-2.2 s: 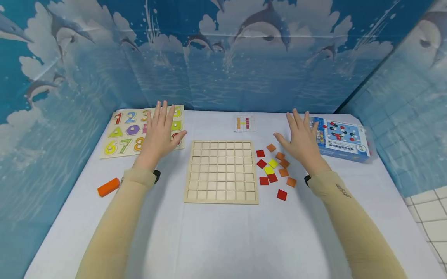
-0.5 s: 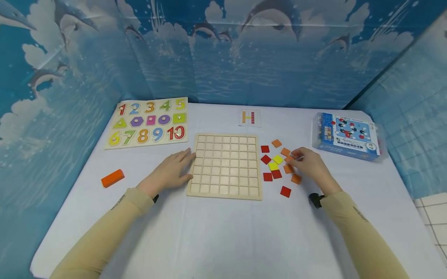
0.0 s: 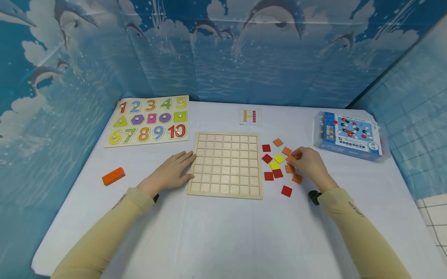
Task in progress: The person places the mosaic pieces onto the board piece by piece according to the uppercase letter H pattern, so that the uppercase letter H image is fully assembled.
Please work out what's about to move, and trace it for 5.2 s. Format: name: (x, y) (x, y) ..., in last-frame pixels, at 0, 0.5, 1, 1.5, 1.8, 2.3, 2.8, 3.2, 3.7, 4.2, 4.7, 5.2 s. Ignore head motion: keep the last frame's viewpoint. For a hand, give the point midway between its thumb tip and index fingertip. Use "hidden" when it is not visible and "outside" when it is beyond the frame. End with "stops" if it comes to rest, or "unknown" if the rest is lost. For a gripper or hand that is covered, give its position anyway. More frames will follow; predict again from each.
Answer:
orange square tile: (291, 159) (291, 160) (281, 149) (232, 138) (217, 142) (211, 143) stops
right hand: (297, 160) (299, 161) (288, 149) (240, 139) (225, 141) (219, 142) (218, 144) (218, 144) (253, 146) (296, 161) (297, 166) (296, 170)

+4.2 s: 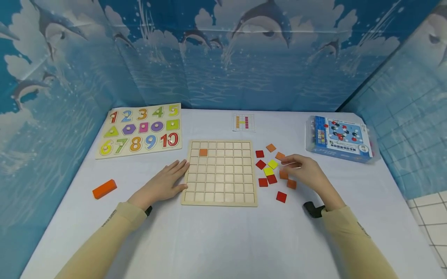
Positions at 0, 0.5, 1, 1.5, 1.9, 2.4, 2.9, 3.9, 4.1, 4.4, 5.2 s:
orange square tile: (284, 174) (284, 174) (284, 175) (284, 175) (281, 170) (229, 157) (204, 155) (203, 160) stops
right hand: (289, 165) (290, 170) (289, 175) (291, 176) (287, 170) (238, 156) (212, 155) (211, 159) (214, 157) (236, 152) (292, 169)

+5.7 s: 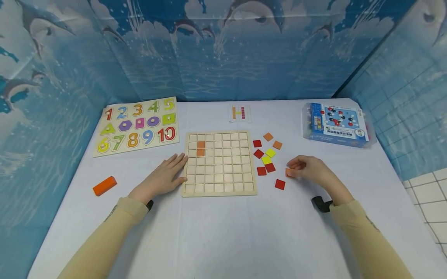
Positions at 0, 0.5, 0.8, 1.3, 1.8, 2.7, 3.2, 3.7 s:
orange square tile: (289, 172) (289, 174) (290, 174) (289, 174) (263, 159) (200, 161) stops
right hand: (294, 170) (295, 174) (295, 174) (296, 174) (271, 159) (208, 159) (209, 160) (227, 152)

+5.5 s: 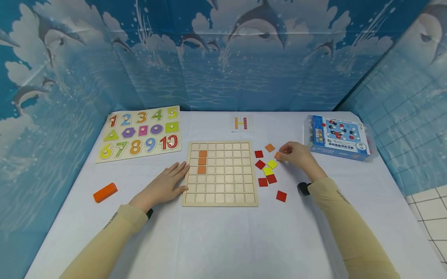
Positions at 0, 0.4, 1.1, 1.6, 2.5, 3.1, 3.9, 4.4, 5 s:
orange square tile: (279, 156) (279, 156) (268, 153) (226, 159) (201, 177) stops
right hand: (286, 154) (286, 157) (276, 153) (234, 159) (209, 175) (209, 178) (259, 146) (279, 142) (277, 146)

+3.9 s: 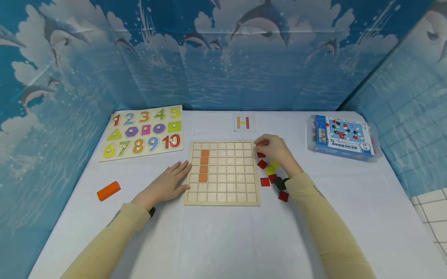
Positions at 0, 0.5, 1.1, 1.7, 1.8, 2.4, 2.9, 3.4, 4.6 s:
orange square tile: (272, 147) (272, 147) (272, 147) (273, 147) (272, 148) (256, 154) (212, 178) (201, 186) (202, 187)
right hand: (261, 146) (281, 142) (279, 145) (279, 149) (280, 149) (263, 152) (219, 177) (209, 185) (226, 179)

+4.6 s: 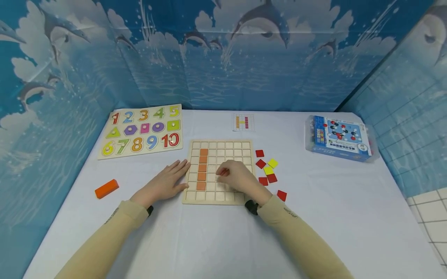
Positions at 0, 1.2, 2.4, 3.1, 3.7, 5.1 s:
yellow square tile: (273, 163) (273, 163) (273, 161) (275, 163) (231, 160) (211, 169)
right hand: (225, 178) (281, 159) (277, 161) (281, 159) (238, 158) (220, 168)

